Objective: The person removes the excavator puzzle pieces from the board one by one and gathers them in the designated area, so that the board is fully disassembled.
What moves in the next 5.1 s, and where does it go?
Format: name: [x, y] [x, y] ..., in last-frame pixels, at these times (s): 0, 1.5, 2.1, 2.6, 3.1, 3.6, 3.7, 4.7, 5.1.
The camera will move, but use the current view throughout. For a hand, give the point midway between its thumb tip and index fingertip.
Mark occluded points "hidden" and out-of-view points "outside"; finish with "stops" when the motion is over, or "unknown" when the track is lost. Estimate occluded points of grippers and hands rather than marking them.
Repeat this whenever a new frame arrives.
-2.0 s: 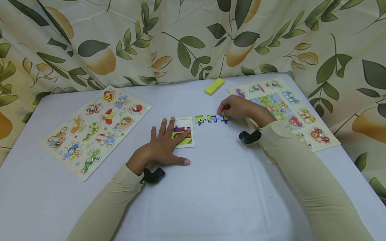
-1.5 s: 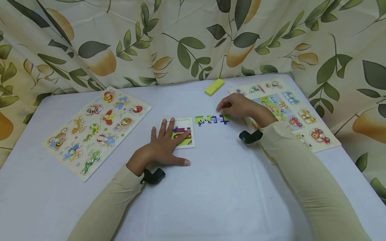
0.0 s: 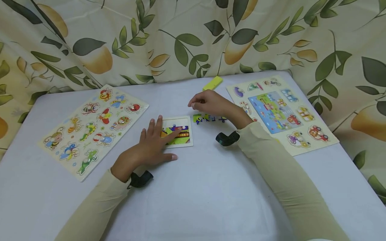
green and orange jigsaw piece: [166, 131] [166, 131] [166, 132] [165, 132] [165, 133] [165, 133] [165, 133] [182, 125] [190, 125]
small white stick: [192, 105] [168, 124] [164, 126] [164, 126] [164, 127] [164, 126] [164, 126] [181, 119] [188, 120]
right hand: [198, 106] [174, 123] [171, 126] [170, 127] [170, 127] [170, 127] [170, 127] [187, 120] [195, 121]

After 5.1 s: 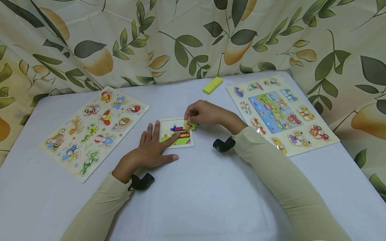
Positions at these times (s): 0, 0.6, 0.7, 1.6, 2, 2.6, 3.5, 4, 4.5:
green and orange jigsaw piece: [191, 126] [198, 127] [199, 128] stops
small white stick: [189, 120] [196, 123] [197, 123] [198, 125] [198, 125] [198, 123] [188, 120] [181, 121] [175, 120]
right hand: [195, 121] [202, 122] [203, 123] [204, 126] [204, 125] [202, 121] [194, 121] [186, 121] [180, 120]

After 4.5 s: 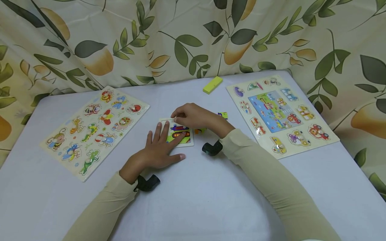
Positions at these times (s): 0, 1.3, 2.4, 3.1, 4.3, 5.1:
red and purple jigsaw piece: [176, 130] [174, 129] [173, 131] [174, 131] [187, 123] [201, 125]
small white stick: [175, 119] [177, 119] [171, 127] [172, 127] [185, 116] [200, 118]
right hand: [180, 119] [178, 122] [177, 130] [178, 128] [190, 116] [206, 118]

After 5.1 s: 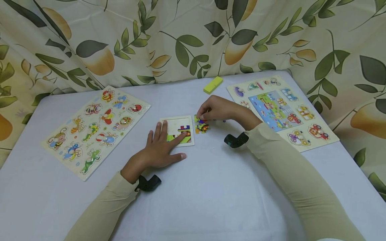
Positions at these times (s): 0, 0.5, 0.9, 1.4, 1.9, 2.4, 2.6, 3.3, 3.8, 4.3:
red and purple jigsaw piece: [202, 125] [209, 126] [211, 127] stops
small white stick: [201, 118] [207, 120] [209, 121] [209, 121] [211, 122] [211, 119] [210, 119] [201, 114] [198, 112] [188, 119]
right hand: [207, 118] [214, 119] [216, 121] [216, 121] [218, 121] [218, 120] [216, 119] [206, 115] [198, 116] [193, 119]

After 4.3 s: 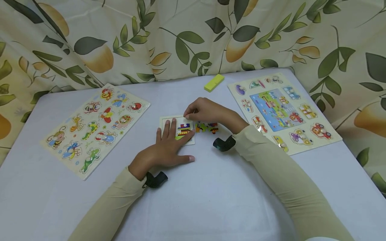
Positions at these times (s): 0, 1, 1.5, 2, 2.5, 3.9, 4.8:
striped purple and orange jigsaw piece: [185, 128] [185, 128] [184, 128] [184, 128] [183, 128] [193, 123] [214, 121]
small white stick: [188, 118] [185, 121] [184, 121] [184, 123] [183, 124] [191, 119] [212, 117]
right hand: [193, 118] [190, 122] [189, 121] [190, 123] [190, 125] [198, 119] [219, 117]

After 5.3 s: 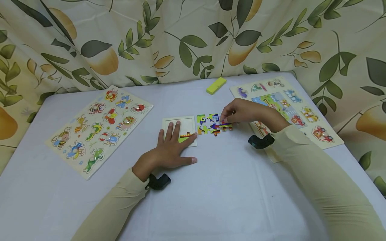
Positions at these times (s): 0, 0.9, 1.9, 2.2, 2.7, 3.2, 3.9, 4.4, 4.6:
small white stick: [224, 121] [226, 122] [226, 123] [226, 121] [226, 118] [219, 117] [195, 119] [179, 125] [174, 128]
right hand: [230, 121] [233, 122] [233, 123] [233, 121] [232, 119] [225, 118] [201, 119] [185, 126] [180, 129]

